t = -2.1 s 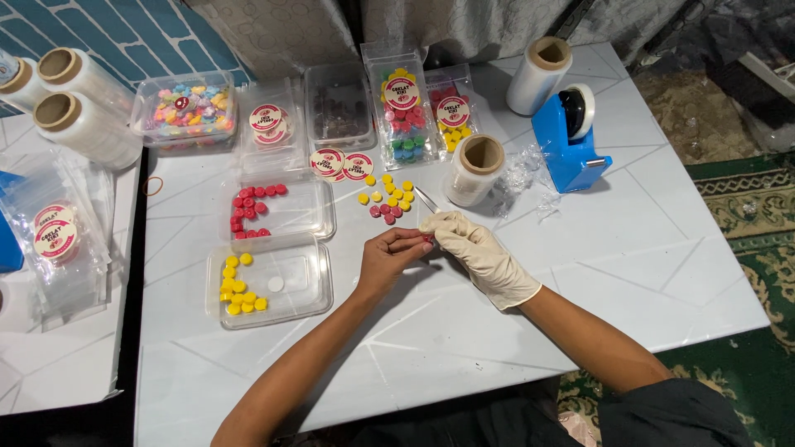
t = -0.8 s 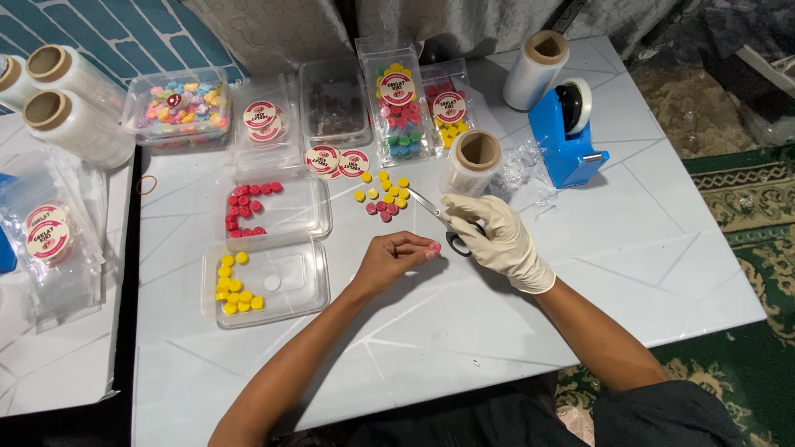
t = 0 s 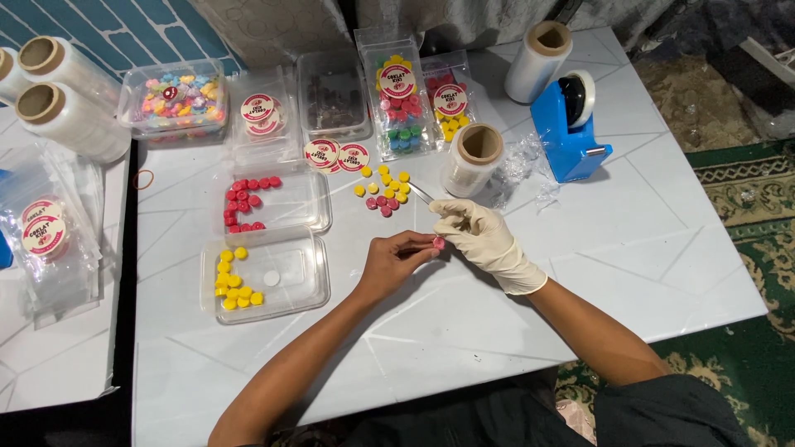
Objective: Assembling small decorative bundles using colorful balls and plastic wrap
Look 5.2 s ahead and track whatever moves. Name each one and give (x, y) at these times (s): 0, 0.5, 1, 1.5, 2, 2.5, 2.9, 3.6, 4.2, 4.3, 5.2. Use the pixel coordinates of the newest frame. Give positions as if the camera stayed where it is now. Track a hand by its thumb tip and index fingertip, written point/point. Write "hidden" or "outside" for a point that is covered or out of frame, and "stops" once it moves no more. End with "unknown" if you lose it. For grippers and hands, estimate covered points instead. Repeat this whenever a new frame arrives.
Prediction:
small red ball: (439, 243) (434, 240) (431, 236) (427, 233) (439, 247) (440, 248) (437, 242) (436, 239) (417, 227) (415, 226) (400, 222)
black-handled scissors: (429, 201) (428, 198) (435, 207) (436, 212) (431, 204) (430, 201) (435, 206) (441, 210) (439, 212) (445, 213) (497, 260)
left hand: (439, 253)/(437, 236) (435, 245)/(432, 232) (433, 240)/(432, 232) (430, 238)/(428, 228) (439, 250)/(437, 241) (437, 253)/(420, 253) (436, 248)/(416, 248) (434, 245)/(417, 235) (413, 229)/(417, 227) (402, 226)/(406, 226) (529, 294)/(509, 261)
right hand: (435, 231)/(439, 207) (433, 231)/(438, 203) (439, 218)/(441, 193) (444, 227)/(449, 184) (436, 218)/(440, 197) (432, 231)/(429, 211) (439, 230)/(443, 200) (447, 216)/(443, 200) (449, 207)/(440, 198) (469, 192)/(438, 194) (523, 131)/(477, 103)

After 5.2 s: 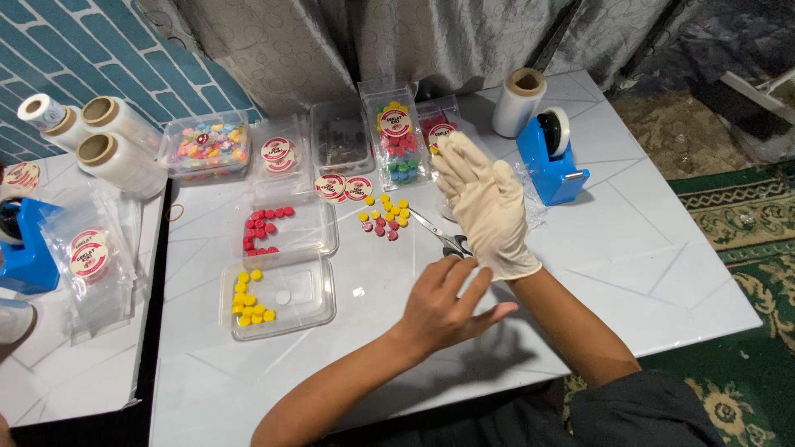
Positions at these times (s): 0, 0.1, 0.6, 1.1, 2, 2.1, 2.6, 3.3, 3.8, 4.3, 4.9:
left hand: (510, 301)/(490, 271) (521, 275)/(506, 252) (579, 343)/(563, 333) (502, 225)/(499, 203) (506, 253)/(508, 251) (508, 261)/(514, 260) (470, 207)/(452, 189) (489, 251)/(483, 254) (463, 203)/(457, 180) (474, 236)/(476, 240) (468, 210)/(467, 196)
right hand: (496, 159)/(457, 137) (498, 138)/(463, 112) (504, 110)/(486, 66) (601, 128)/(490, 70) (540, 135)/(468, 87) (552, 127)/(480, 84) (584, 137)/(481, 85) (577, 135)/(491, 76) (525, 149)/(442, 105) (489, 144)/(436, 104) (430, 175)/(424, 133)

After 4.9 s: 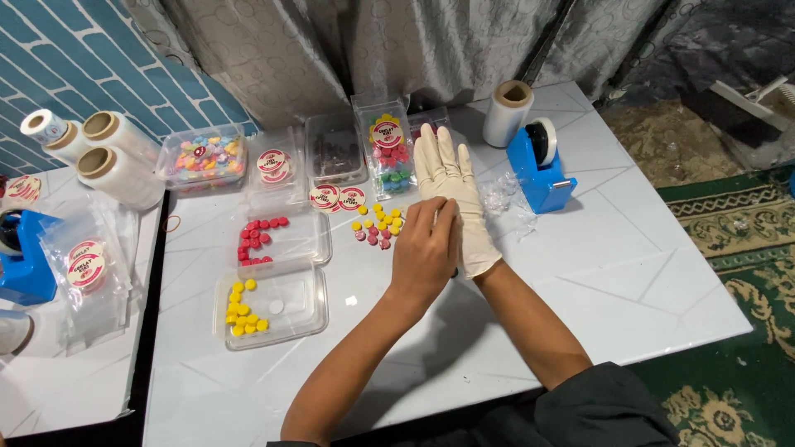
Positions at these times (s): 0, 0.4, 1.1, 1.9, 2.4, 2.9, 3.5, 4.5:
left hand: (455, 216)/(454, 202) (435, 219)/(437, 216) (506, 288)/(498, 289) (487, 247)/(481, 235) (517, 304)/(509, 299) (523, 264)/(504, 240) (534, 299)/(537, 292) (443, 307)/(445, 299)
right hand: (420, 183)/(413, 142) (401, 187)/(399, 143) (386, 217)/(412, 144) (401, 185)/(431, 131) (394, 193)/(423, 134) (531, 120)/(459, 109) (536, 123)/(475, 103) (575, 145)/(544, 191)

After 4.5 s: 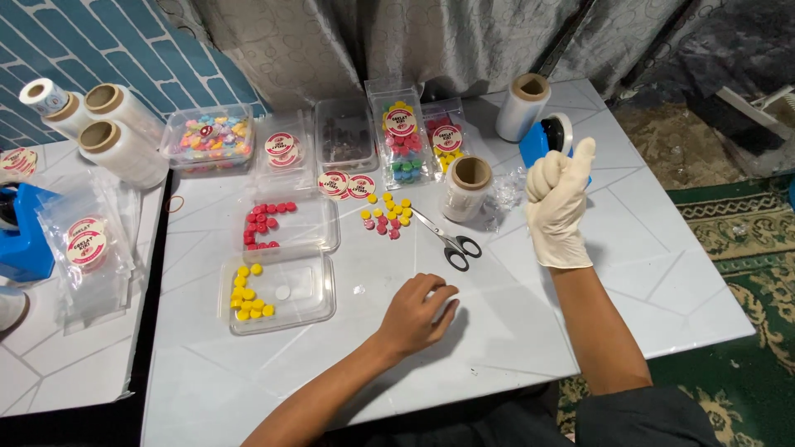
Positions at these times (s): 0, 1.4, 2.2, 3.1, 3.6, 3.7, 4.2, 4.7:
roll of plastic wrap: (466, 189) (470, 202) (429, 254) stops
left hand: (452, 300)/(455, 293) (413, 270)/(413, 268) (408, 269)/(410, 279) (383, 259)/(391, 267) (394, 261)/(385, 268) (396, 261)/(385, 266) (382, 252)/(388, 255) (376, 252)/(385, 259)
right hand: (597, 142)/(561, 187) (463, 186)/(488, 169) (411, 251)/(427, 235) (411, 270)/(428, 230) (410, 259)/(421, 221) (408, 257)/(421, 217) (419, 252)/(433, 212) (406, 258)/(419, 230)

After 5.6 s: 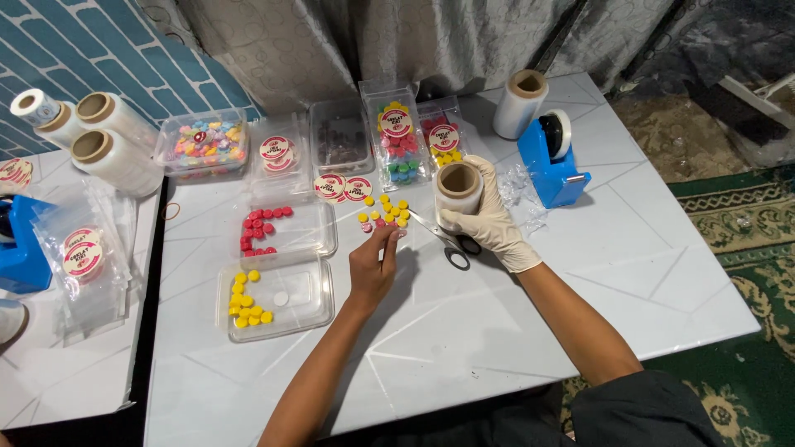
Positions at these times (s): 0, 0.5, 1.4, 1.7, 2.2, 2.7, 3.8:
black-handled scissors: (447, 240) (447, 240) (463, 265) (483, 269) (474, 257) (475, 249) (484, 261)
right hand: (436, 215)/(462, 159) (448, 213)/(473, 165) (492, 277)/(482, 252) (508, 285)/(501, 260) (477, 274)/(476, 278) (469, 263)/(470, 274) (476, 286)/(479, 276)

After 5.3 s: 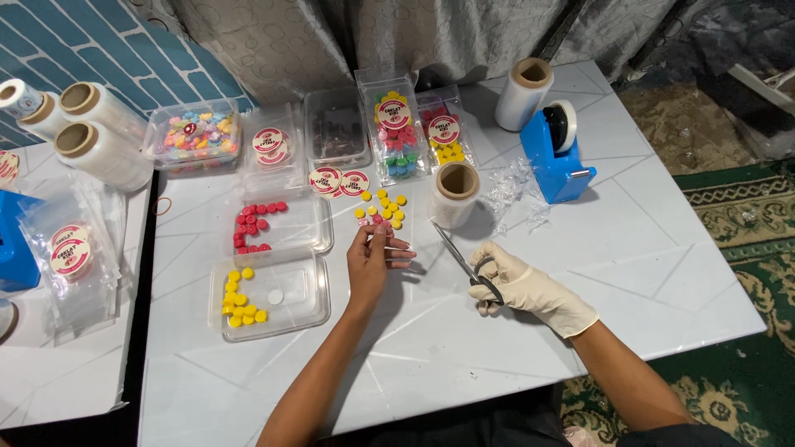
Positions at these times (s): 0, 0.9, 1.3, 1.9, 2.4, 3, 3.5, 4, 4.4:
black-handled scissors: (471, 271) (474, 273) (472, 268) (471, 268) (467, 264) (457, 255) (454, 248) (472, 243) (473, 261)
clear piece of plastic wrap: hidden hidden hidden hidden hidden hidden (419, 244) (425, 259) (429, 261)
left hand: (379, 227)/(389, 233) (376, 228)/(387, 233) (376, 228)/(387, 234) (376, 228)/(386, 236) (378, 229)/(387, 237) (379, 231)/(388, 238) (380, 231)/(389, 238) (384, 242)/(392, 253) (394, 252)/(395, 253)
right hand: (467, 294)/(470, 270) (471, 295)/(475, 268) (468, 289)/(470, 262) (465, 292)/(472, 263) (463, 285)/(467, 259) (454, 275)/(459, 249) (448, 269)/(458, 244) (468, 279)/(475, 246) (472, 285)/(478, 252)

